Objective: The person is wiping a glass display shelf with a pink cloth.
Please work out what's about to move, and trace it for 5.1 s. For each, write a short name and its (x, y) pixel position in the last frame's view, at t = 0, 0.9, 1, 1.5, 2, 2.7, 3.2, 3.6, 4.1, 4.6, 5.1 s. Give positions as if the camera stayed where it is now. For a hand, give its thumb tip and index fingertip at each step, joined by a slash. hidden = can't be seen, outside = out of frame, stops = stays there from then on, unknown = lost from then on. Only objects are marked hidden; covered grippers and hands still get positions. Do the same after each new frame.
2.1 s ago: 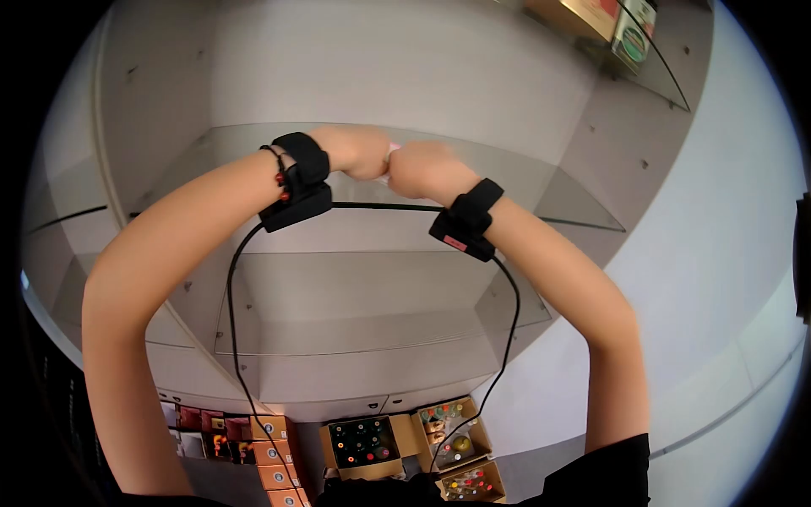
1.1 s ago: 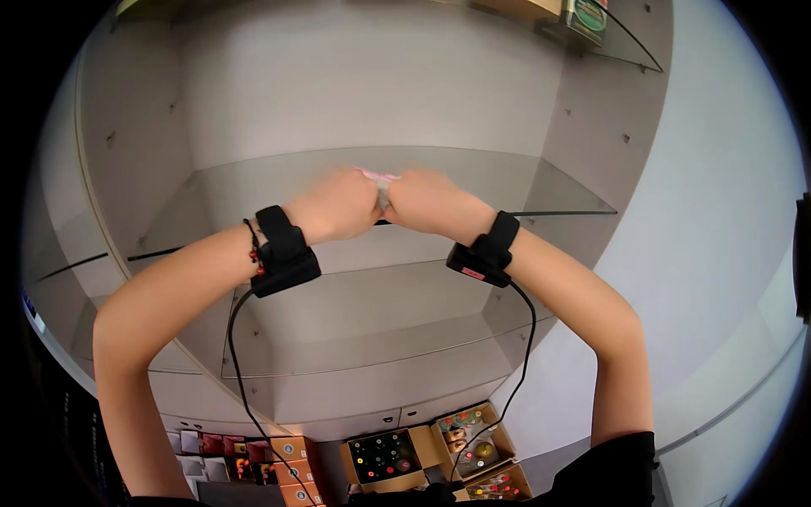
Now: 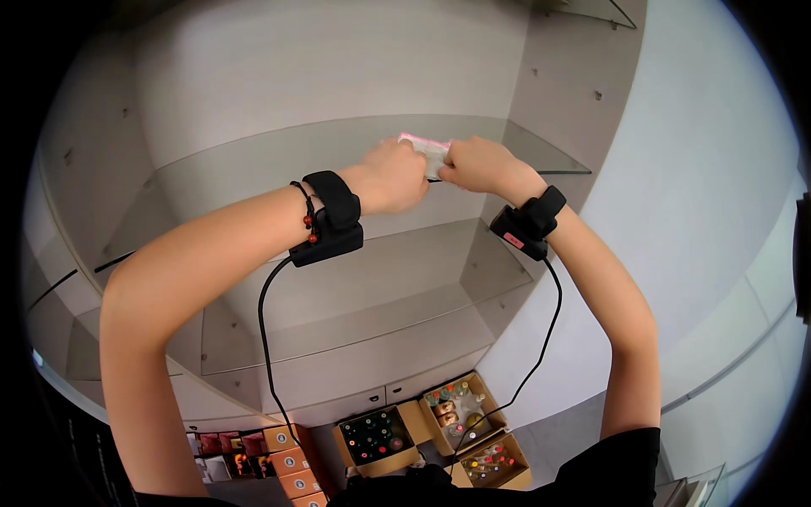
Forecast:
pink and white cloth: (428, 153) (431, 153) (435, 151) (460, 165) (457, 135) (456, 134) (445, 130) (443, 130) (451, 142) (456, 151) (478, 159)
left hand: (418, 177)/(405, 171) (419, 162)/(404, 159) (426, 154)/(408, 149) (450, 159)/(444, 156) (461, 157)/(451, 148) (441, 152)/(458, 130) (448, 150)/(438, 151) (449, 153)/(436, 156) (445, 154)/(441, 150) (437, 149)/(435, 151) (468, 158)/(458, 154)
right hand: (456, 166)/(471, 175) (450, 157)/(461, 166) (448, 151)/(456, 158) (468, 157)/(472, 162) (465, 151)/(468, 152) (467, 152)/(465, 153) (465, 152)/(464, 153) (463, 151)/(463, 153) (457, 154)/(469, 161) (466, 158)/(484, 163) (490, 161)/(500, 165)

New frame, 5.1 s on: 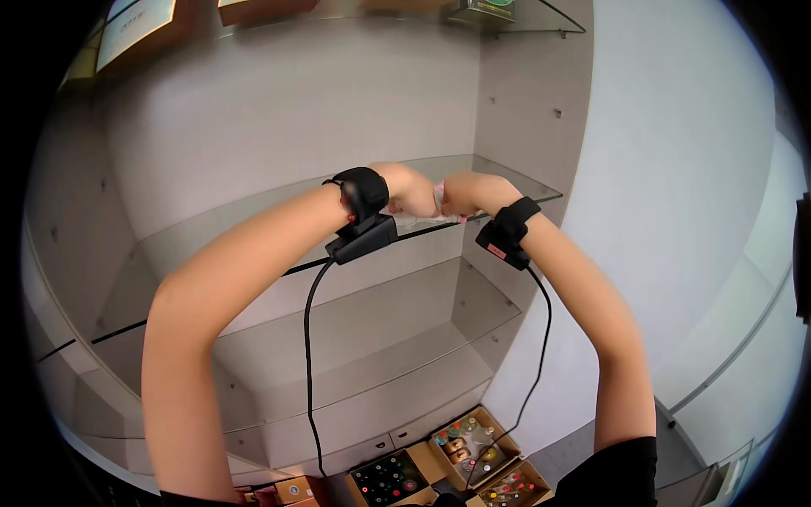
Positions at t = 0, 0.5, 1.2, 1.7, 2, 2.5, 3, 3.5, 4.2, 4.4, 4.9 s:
pink and white cloth: (437, 205) (442, 186) (452, 178) (484, 194) (472, 178) (494, 196) (500, 170) (502, 167) (499, 245) (442, 409) (218, 457)
left hand: (427, 207)/(417, 203) (450, 190)/(433, 184) (459, 175)/(441, 166) (487, 185)/(478, 180) (481, 176)/(465, 171) (503, 187)/(493, 185) (504, 182)/(498, 174) (511, 190)/(499, 185) (561, 302)/(545, 291) (480, 454)/(467, 446) (244, 475)/(237, 465)
right hand: (450, 206)/(461, 208) (448, 182)/(457, 182) (460, 163)/(462, 164) (507, 190)/(504, 182) (483, 162)/(482, 163) (521, 190)/(517, 181) (504, 170)/(508, 174) (514, 182)/(515, 180) (570, 275)/(576, 269) (495, 432)/(497, 428) (251, 458)/(248, 454)

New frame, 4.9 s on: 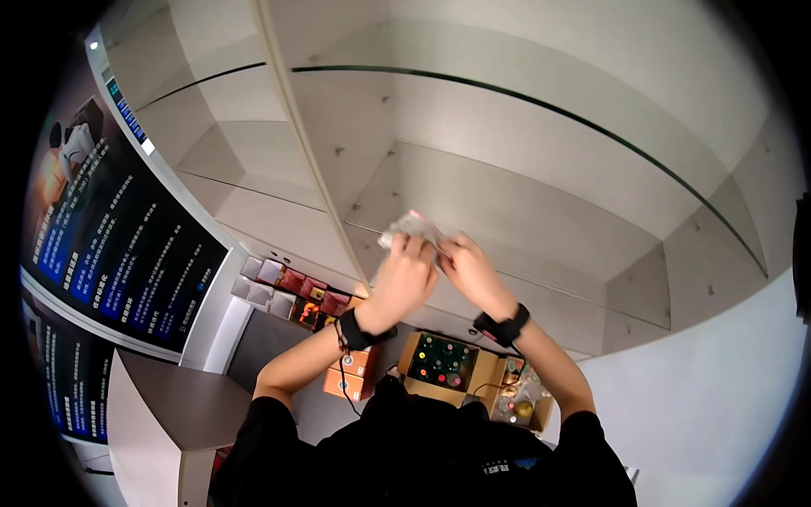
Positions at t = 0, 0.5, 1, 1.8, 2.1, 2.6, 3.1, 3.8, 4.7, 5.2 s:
pink and white cloth: (413, 232) (373, 203) (395, 164) (396, 176) (405, 159) (399, 191) (410, 169) (407, 186) (411, 191) (424, 171)
left hand: (432, 264)/(431, 251) (379, 216)/(373, 211) (392, 178)/(387, 174) (395, 197)/(393, 198) (400, 175)/(401, 173) (395, 208)/(391, 205) (407, 187)/(406, 187) (402, 208)/(399, 201) (405, 214)/(402, 206) (415, 193)/(417, 190)
right hand: (448, 254)/(446, 248) (392, 216)/(395, 212) (402, 177)/(406, 174) (403, 190)/(403, 191) (413, 169)/(412, 172) (403, 210)/(404, 212) (416, 182)/(416, 185) (413, 204)/(414, 208) (415, 209)/(417, 215) (427, 182)/(428, 188)

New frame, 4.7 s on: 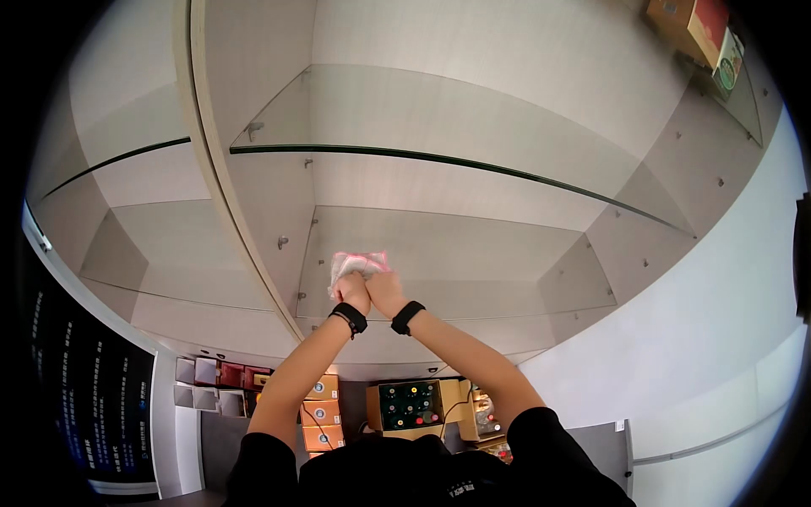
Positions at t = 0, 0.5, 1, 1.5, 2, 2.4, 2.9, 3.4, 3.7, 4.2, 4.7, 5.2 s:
pink and white cloth: (359, 265) (362, 238) (367, 259) (370, 238) (372, 255) stops
left hand: (356, 290)/(351, 282) (356, 263)/(357, 259) (362, 283)/(358, 271) (362, 260)/(360, 253) (366, 281)/(363, 269) (367, 273)/(362, 263) (369, 273)/(363, 261) (368, 278)/(361, 260) (370, 275)/(363, 262) (371, 271)/(363, 261) stops
right hand: (371, 285)/(373, 290) (371, 251)/(373, 256) (377, 278)/(379, 282) (380, 255)/(380, 258) (383, 276)/(385, 281) (382, 264)/(383, 270) (386, 269)/(384, 270) stops

